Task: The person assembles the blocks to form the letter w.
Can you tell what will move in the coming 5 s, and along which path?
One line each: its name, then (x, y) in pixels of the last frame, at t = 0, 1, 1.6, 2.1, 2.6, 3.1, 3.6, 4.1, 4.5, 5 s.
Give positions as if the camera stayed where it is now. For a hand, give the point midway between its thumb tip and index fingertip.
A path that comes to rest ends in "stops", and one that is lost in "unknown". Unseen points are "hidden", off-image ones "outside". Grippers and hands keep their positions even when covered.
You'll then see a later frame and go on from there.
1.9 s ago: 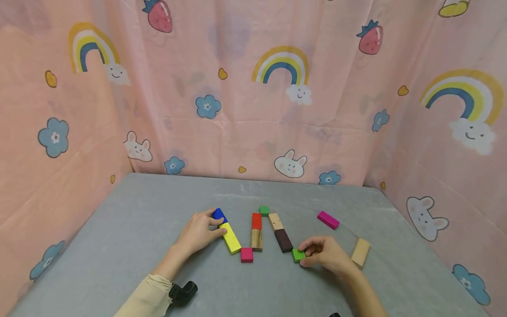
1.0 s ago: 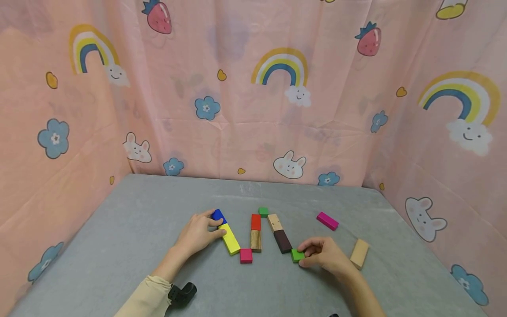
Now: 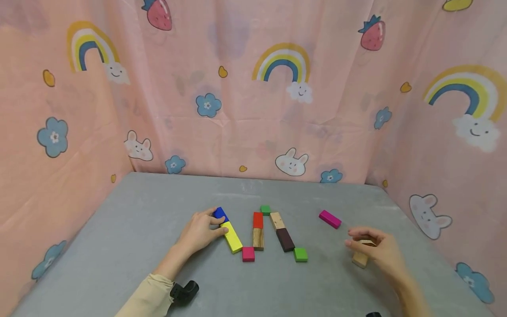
plain light wooden rectangular block: (361, 256) (362, 252) (362, 252) (362, 251) (361, 248) (357, 245) (350, 243) (335, 237) (315, 234) (312, 235)
right hand: (351, 234) (365, 251) (364, 253) (363, 251) (362, 247) (359, 244) (352, 244) (339, 238) (319, 236) (315, 237)

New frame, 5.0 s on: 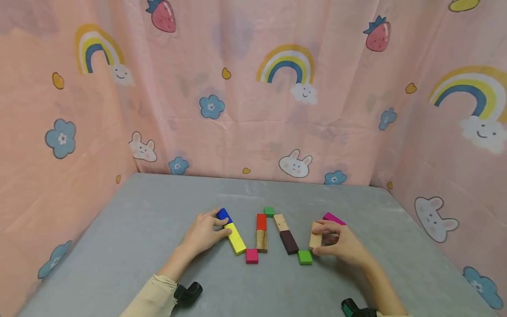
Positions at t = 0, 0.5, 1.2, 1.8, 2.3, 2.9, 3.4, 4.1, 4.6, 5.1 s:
right hand: (319, 239) (317, 243) (318, 243) (320, 241) (341, 219) (340, 226) (339, 227) (337, 227) (334, 229) (332, 224)

